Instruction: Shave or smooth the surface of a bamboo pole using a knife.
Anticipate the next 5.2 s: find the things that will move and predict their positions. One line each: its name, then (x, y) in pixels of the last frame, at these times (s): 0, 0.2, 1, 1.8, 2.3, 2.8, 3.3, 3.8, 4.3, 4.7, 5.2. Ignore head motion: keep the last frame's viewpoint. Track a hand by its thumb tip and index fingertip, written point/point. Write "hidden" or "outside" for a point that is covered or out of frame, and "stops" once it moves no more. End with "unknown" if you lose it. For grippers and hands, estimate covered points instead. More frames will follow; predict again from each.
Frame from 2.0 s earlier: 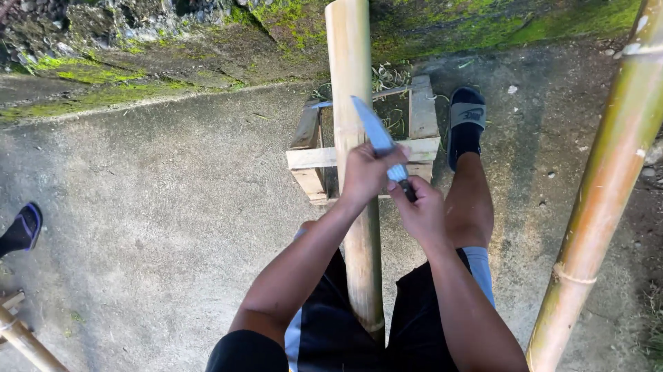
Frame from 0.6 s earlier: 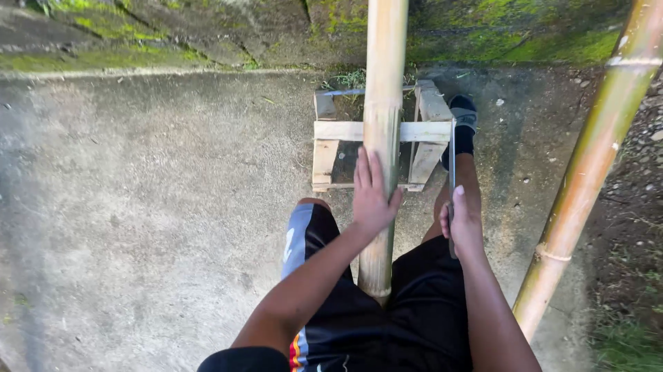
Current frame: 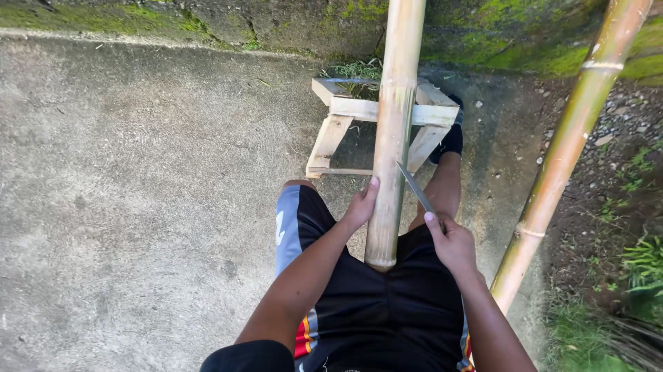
knife with dark handle: (425, 202) (424, 202) (440, 211) (432, 204) (443, 211) (450, 210) (396, 197) (400, 81) (392, 63) stops
left hand: (375, 181)/(378, 190) (376, 182)/(375, 198) (406, 211)/(371, 184) (389, 198)/(371, 184) (392, 196)/(375, 187) (411, 231)/(401, 207) (399, 208)/(379, 208) (389, 77)/(366, 79) (392, 35)/(365, 64) (391, 43)/(370, 64) (392, 43)/(370, 69)
right hand: (428, 215)/(433, 223) (431, 221)/(441, 242) (436, 226)/(439, 238) (436, 216)/(438, 232) (453, 210)/(441, 233) (450, 213)/(437, 222) (453, 175)/(450, 180) (432, 59)/(448, 79) (414, 34)/(419, 59) (417, 36)/(418, 57) (419, 39)/(418, 59)

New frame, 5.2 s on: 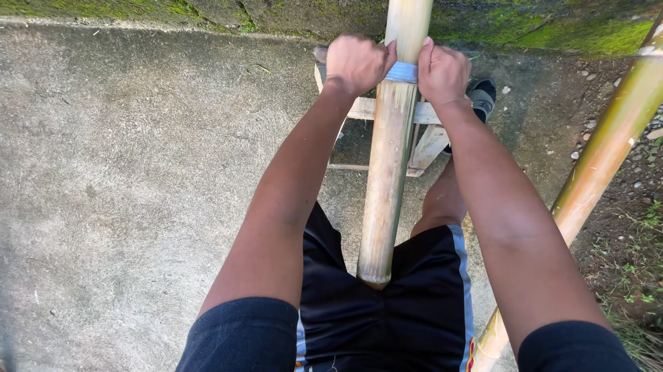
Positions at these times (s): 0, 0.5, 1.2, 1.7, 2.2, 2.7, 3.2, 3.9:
knife with dark handle: (396, 71) (391, 99) (394, 96) (390, 93) (388, 67) (388, 86) (389, 86) (389, 70)
left hand: (394, 44)/(367, 74) (389, 75)/(365, 96) (391, 72)/(368, 93) (388, 72)/(366, 92) (384, 40)/(360, 67) (384, 60)/(359, 82) (386, 60)/(362, 81) (386, 43)/(361, 67)
right hand: (427, 40)/(425, 61) (417, 72)/(419, 92) (424, 67)/(425, 91) (417, 70)/(422, 95) (422, 41)/(424, 63) (426, 63)/(423, 81) (425, 67)/(425, 87) (428, 46)/(427, 68)

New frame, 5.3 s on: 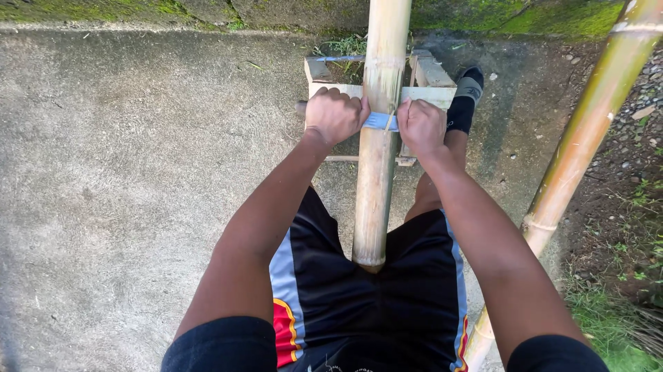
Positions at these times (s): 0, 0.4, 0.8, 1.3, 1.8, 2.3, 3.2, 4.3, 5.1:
knife with dark handle: (373, 120) (373, 148) (372, 185) (366, 239) (377, 117) (379, 53) (378, 81) (379, 101) (378, 130)
left hand: (366, 97)/(349, 115) (364, 130)/(348, 144) (363, 169)/(348, 180) (360, 226)/(345, 235) (365, 101)/(351, 111) (370, 27)/(355, 49) (371, 56)/(353, 78) (372, 79)/(354, 101) (371, 110)/(355, 128)
right hand: (403, 99)/(409, 116) (404, 128)/(409, 145) (403, 168)/(408, 183) (396, 223)/(402, 236) (408, 91)/(416, 115) (415, 26)/(418, 49) (411, 57)/(415, 77) (412, 78)/(415, 96) (409, 111)/(414, 128)

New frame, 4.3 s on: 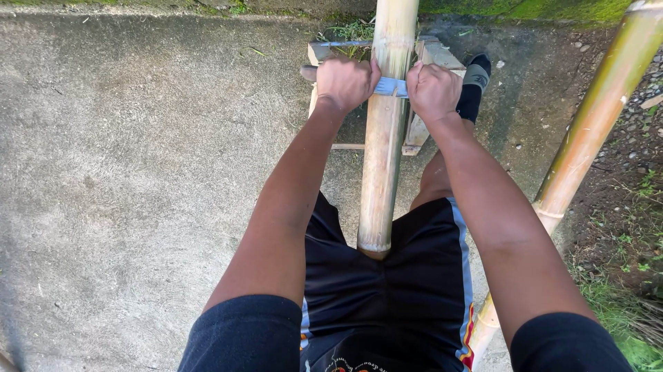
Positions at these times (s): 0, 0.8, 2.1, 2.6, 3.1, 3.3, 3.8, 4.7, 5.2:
knife with dark handle: (382, 86) (381, 115) (377, 190) (373, 220) (377, 214) (385, 150) (378, 27) (379, 31) (378, 34)
left hand: (375, 62)/(357, 86) (374, 95)/(358, 114) (368, 173)/(355, 186) (366, 202)/(352, 216) (371, 197)/(354, 210) (375, 128)/(353, 148) outside/(354, 21) (369, 4)/(354, 28) (367, 7)/(354, 34)
right hand: (416, 61)/(419, 81) (413, 95)/(418, 113) (407, 173)/(412, 187) (405, 203)/(409, 217) (409, 196)/(415, 212) (413, 131)/(422, 157) outside/(420, 18) (417, 3)/(419, 26) (415, 6)/(417, 29)

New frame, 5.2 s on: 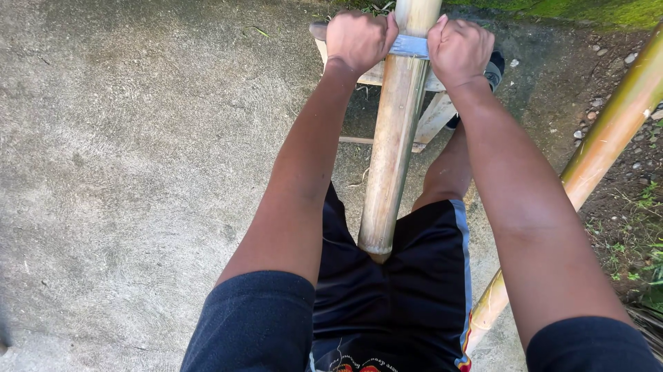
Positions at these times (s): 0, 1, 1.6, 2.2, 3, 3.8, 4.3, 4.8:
knife with dark handle: (401, 44) (397, 74) (396, 88) (395, 115) (390, 155) (382, 207) (373, 241) (318, 200)
left hand: (393, 16)/(375, 42) (391, 49)/(370, 74) (389, 63)/(369, 85) (388, 93)/(370, 109) (382, 134)/(366, 151) (375, 189)/(359, 201) (370, 224)/(352, 232) (315, 193)/(302, 195)
right hand: (445, 19)/(444, 42) (437, 52)/(439, 71) (433, 66)/(436, 85) (431, 96)/(434, 114) (425, 138)/(429, 156) (414, 193)/(419, 209) (403, 231)/(409, 245) (408, 197)/(415, 203)

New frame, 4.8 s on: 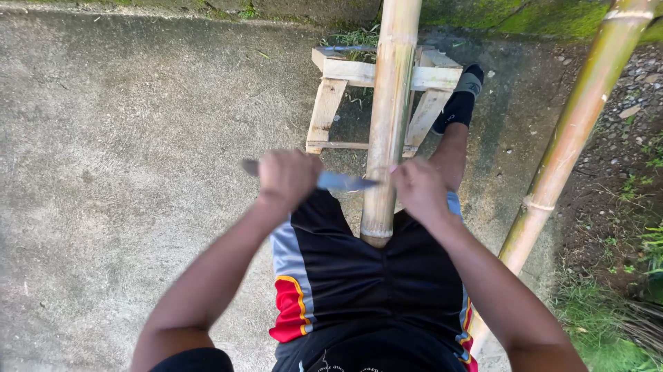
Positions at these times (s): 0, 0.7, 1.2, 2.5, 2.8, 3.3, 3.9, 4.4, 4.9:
knife with dark handle: (313, 178) (377, 35) (380, 44) (379, 68) (379, 82) (377, 101) (380, 116) (377, 136) (378, 166)
left hand: (310, 171)/(298, 175) (371, 5)/(343, 37) (373, 18)/(357, 44) (370, 45)/(354, 70) (369, 58)/(353, 82) (369, 77)/(355, 101) (370, 95)/(356, 114) (369, 116)/(355, 135) (369, 147)/(357, 162)
right hand: (391, 168)/(399, 175) (420, 15)/(430, 27) (412, 21)/(416, 37) (411, 49)/(414, 62) (410, 62)/(415, 76) (409, 82)/(413, 97) (410, 98)/(415, 111) (408, 117)/(414, 132) (409, 149)/(413, 163)

